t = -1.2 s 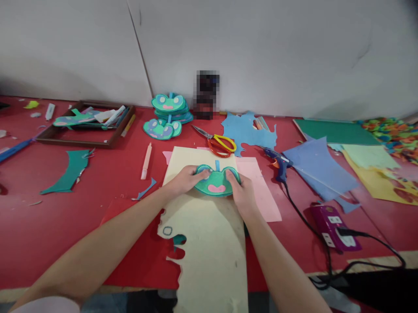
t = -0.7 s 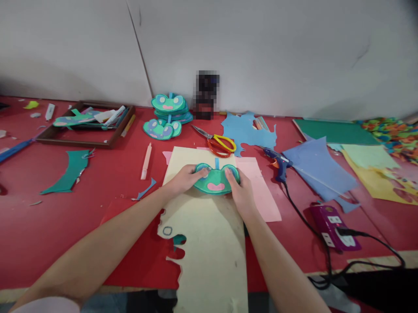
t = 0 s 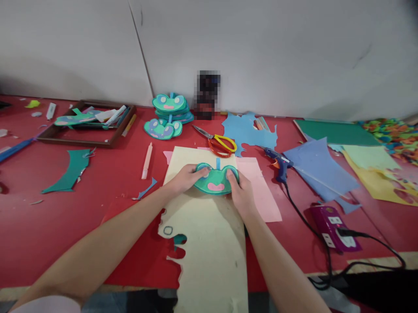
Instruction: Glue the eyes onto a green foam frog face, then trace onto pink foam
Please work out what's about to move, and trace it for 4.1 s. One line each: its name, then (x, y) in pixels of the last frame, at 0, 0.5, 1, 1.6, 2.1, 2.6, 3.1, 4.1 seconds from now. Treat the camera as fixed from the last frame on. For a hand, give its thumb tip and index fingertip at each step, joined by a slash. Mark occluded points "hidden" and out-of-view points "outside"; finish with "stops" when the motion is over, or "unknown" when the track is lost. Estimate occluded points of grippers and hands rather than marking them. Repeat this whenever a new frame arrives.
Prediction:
green foam frog face with pink eyes: (215, 180) (215, 179) (215, 180) (209, 155) (157, 113) (133, 103) (133, 103) (159, 118)
left hand: (210, 169)/(204, 178) (210, 169)/(205, 177) (210, 166)/(203, 177) (198, 154)/(192, 154) (147, 120)/(145, 118) (138, 122)/(138, 122) (136, 121)/(135, 123) (152, 126)/(151, 124)
right hand: (229, 173)/(230, 182) (234, 172)/(230, 181) (232, 172)/(230, 180) (240, 169)/(228, 176) (236, 169)/(225, 175) (233, 170)/(225, 178) stops

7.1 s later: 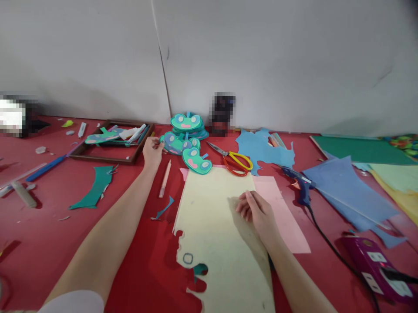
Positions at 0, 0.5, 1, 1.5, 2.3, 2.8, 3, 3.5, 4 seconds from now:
green foam frog face with pink eyes: (197, 162) (197, 162) (197, 162) (197, 162) (197, 162) (197, 162) (179, 154) (178, 155) (185, 136)
green foam frog face with purple patches: (175, 143) (162, 133) (183, 147) (178, 138) (165, 130) (166, 135) (169, 134) (168, 133) (171, 139)
green foam frog face with pink eyes: (191, 145) (191, 145) (190, 141) (189, 138) (174, 127) (172, 130) (174, 129) (174, 128) hidden
left hand: (163, 143)/(159, 141) (151, 139)/(147, 140) (170, 146)/(167, 144) (165, 141)/(160, 138) (156, 140)/(149, 138) (159, 140)/(153, 138) (160, 140)/(154, 138) (159, 140)/(154, 138) (163, 142)/(158, 140)
right hand: (249, 195)/(241, 201) (249, 195)/(241, 201) (247, 195)/(240, 202) (247, 195)/(241, 202) (248, 196)/(241, 196) (197, 153)/(203, 152) (196, 155)/(201, 156) (193, 156)/(199, 151) (200, 144)/(201, 148)

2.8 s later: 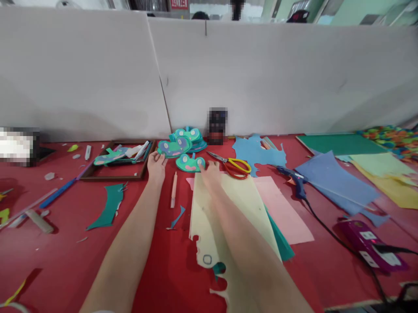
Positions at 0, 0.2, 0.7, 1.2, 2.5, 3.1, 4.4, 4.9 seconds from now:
green foam frog face with pink eyes: (191, 163) (189, 165) (188, 166) (197, 150) (192, 161) (193, 161) (203, 158) hidden
green foam frog face with pink eyes: (188, 134) (188, 134) (188, 134) (188, 134) (188, 134) (188, 134) (186, 127) (207, 153)
left hand: (165, 154)/(159, 153) (166, 154)/(160, 153) (166, 154)/(160, 152) (169, 155)/(164, 154) (174, 141)/(170, 140) (178, 143)/(172, 136) (177, 135)/(173, 129) (196, 150)/(193, 146)
right hand: (201, 162)/(206, 161) (200, 164)/(204, 164) (197, 165)/(201, 160) (204, 154)/(204, 158) (202, 162)/(204, 160) (202, 162)/(204, 161) (214, 155)/(214, 156) (218, 154)/(217, 154)

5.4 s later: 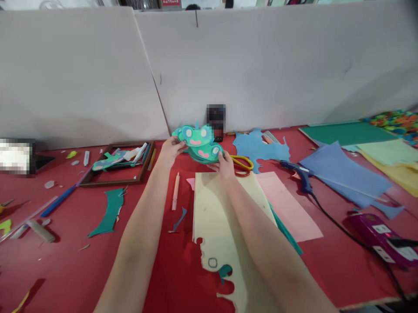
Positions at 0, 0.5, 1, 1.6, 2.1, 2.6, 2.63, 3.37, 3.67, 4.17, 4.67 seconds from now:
green foam frog face with pink eyes: (197, 136) (202, 144) (205, 150) (203, 160) (202, 160) (201, 155) (201, 155) (199, 156) (199, 157) stops
small bunch of green foam frog faces: (180, 133) (180, 133) (180, 133) (180, 133) (187, 133) (187, 134) (187, 134) (184, 134) (168, 129) (177, 132) (184, 134)
left hand: (186, 142)/(183, 139) (187, 141)/(185, 141) (193, 147)/(190, 147) (180, 146)/(175, 136) (176, 138)/(169, 134) (177, 140)/(170, 135) (177, 140)/(170, 134) (172, 139)/(170, 139) (162, 139)/(162, 140) (168, 139)/(167, 140) (173, 137)/(170, 137)

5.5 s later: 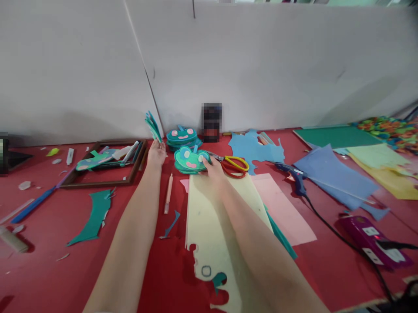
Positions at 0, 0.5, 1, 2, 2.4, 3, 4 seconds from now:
green foam frog face with pink eyes: (191, 159) (191, 160) (190, 160) (199, 149) (197, 146) hidden (186, 130)
small bunch of green foam frog faces: (153, 127) (157, 124) (179, 134) (178, 133) (178, 133) hidden hidden
left hand: (157, 141)/(158, 140) (157, 139)/(158, 138) (165, 137)/(163, 138) (195, 141)/(192, 143) (190, 138)/(189, 135) unknown
right hand: (203, 158)/(202, 156) (202, 158)/(201, 157) (201, 158)/(201, 157) (214, 152)/(210, 152) (210, 151)/(208, 150) (201, 159)/(205, 154) (206, 156)/(209, 153)

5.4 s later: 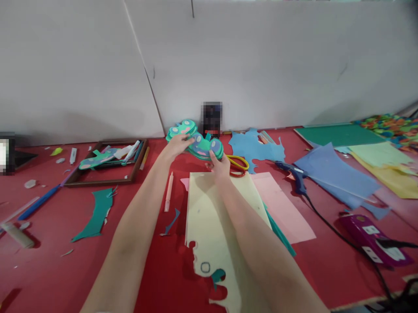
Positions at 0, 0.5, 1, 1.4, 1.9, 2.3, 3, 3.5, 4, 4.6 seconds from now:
green foam frog face with purple patches: (206, 148) (196, 137) (192, 135) (200, 167) (202, 167) (202, 167) (202, 167) (202, 167) (202, 167) (197, 157)
green foam frog face with pink eyes: hidden (204, 145) (217, 145) (219, 136) (209, 143) (188, 120) (180, 129) stops
right hand: (211, 151)/(212, 150) (214, 150)/(212, 149) (225, 153)/(222, 153) (227, 150)/(225, 150) (222, 149)/(218, 151) (216, 149)/(212, 149) (215, 149)/(210, 150) (216, 149)/(211, 151) (222, 149)/(216, 152) (226, 147)/(218, 150)

